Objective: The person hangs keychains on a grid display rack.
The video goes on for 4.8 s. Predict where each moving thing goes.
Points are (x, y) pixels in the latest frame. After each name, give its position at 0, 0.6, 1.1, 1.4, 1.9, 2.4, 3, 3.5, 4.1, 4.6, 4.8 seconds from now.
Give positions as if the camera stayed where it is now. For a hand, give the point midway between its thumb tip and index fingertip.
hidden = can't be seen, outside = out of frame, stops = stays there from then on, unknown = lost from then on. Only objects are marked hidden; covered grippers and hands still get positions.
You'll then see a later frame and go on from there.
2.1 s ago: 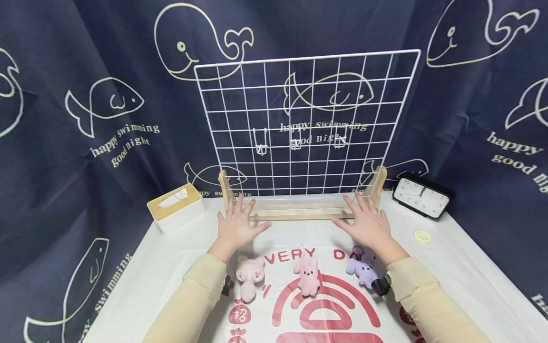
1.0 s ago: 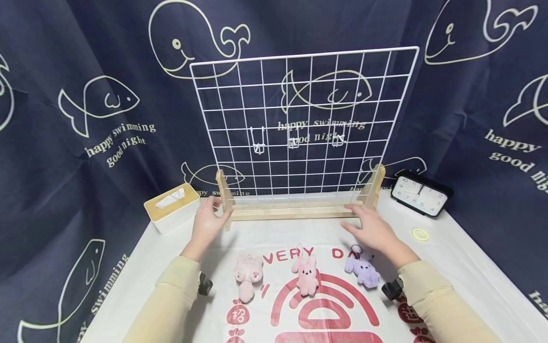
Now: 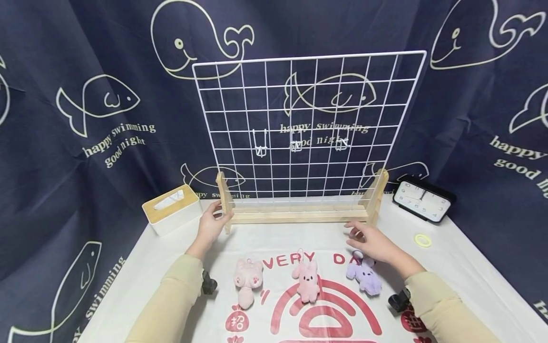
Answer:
purple plush bunny keychain: (366, 277) (366, 277) (366, 277) (366, 276) (367, 277) (366, 277) (352, 269) (347, 236) (347, 212) (343, 197) (343, 189)
right hand: (351, 234) (351, 244) (362, 253) (362, 254) (364, 253) (363, 250) (361, 240) (356, 219) (356, 192) (355, 172) (356, 162)

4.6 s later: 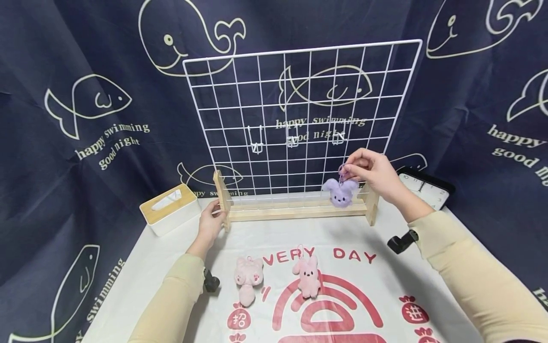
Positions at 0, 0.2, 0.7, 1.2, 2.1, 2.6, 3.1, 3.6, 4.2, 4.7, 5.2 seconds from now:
purple plush bunny keychain: (341, 192) (340, 184) (344, 172) (341, 168) (342, 165) stops
right hand: (352, 167) (353, 157) (356, 140) (353, 139) (351, 134) (359, 137) (367, 151) (346, 186) (322, 225) (309, 243) (305, 245)

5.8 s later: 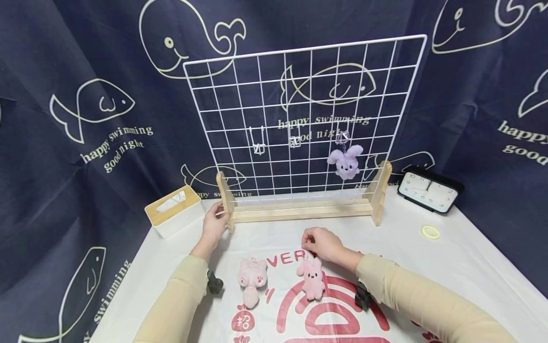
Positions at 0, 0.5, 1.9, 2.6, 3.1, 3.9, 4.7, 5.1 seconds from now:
pink plush bunny keychain: (313, 279) (312, 279) (306, 254) (301, 224) (300, 205) (298, 184) (298, 175) (297, 175)
right hand: (309, 247) (307, 245) (303, 222) (304, 196) (305, 175) (302, 150) (303, 139) (303, 140)

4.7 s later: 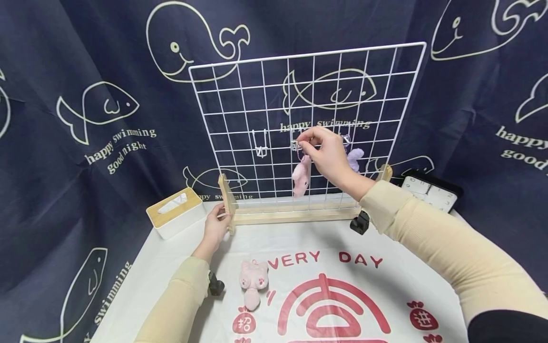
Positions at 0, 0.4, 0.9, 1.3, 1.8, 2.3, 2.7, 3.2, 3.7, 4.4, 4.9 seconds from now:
right hand: (305, 141) (306, 143) (304, 138) (303, 137) (306, 138) (309, 146) (301, 161) (282, 190) (272, 218) (265, 248) (257, 260)

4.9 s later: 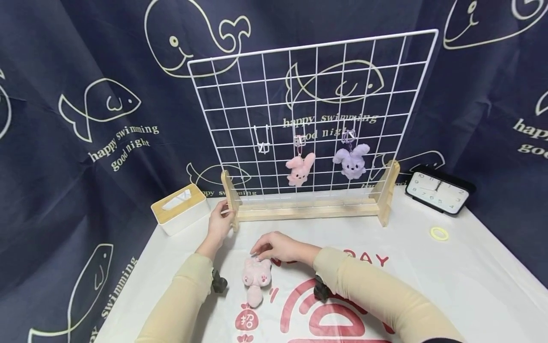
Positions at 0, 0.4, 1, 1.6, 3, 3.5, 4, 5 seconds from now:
pale pink plush keychain with tail: (257, 275) (257, 277) (256, 278) (256, 273) (262, 237) (261, 225) (261, 216) (261, 189)
right hand: (260, 258) (259, 263) (264, 263) (260, 251) (264, 222) (265, 211) (262, 198) (263, 165)

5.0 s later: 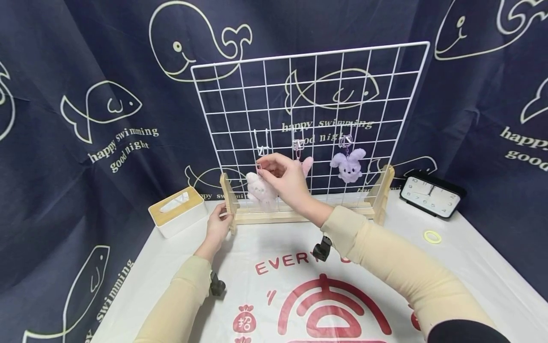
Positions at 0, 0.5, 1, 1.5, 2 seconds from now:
pale pink plush keychain with tail: (261, 191) (263, 180) (263, 177) (262, 173) (262, 172)
right hand: (263, 167) (264, 158) (265, 155) (271, 152) (272, 152)

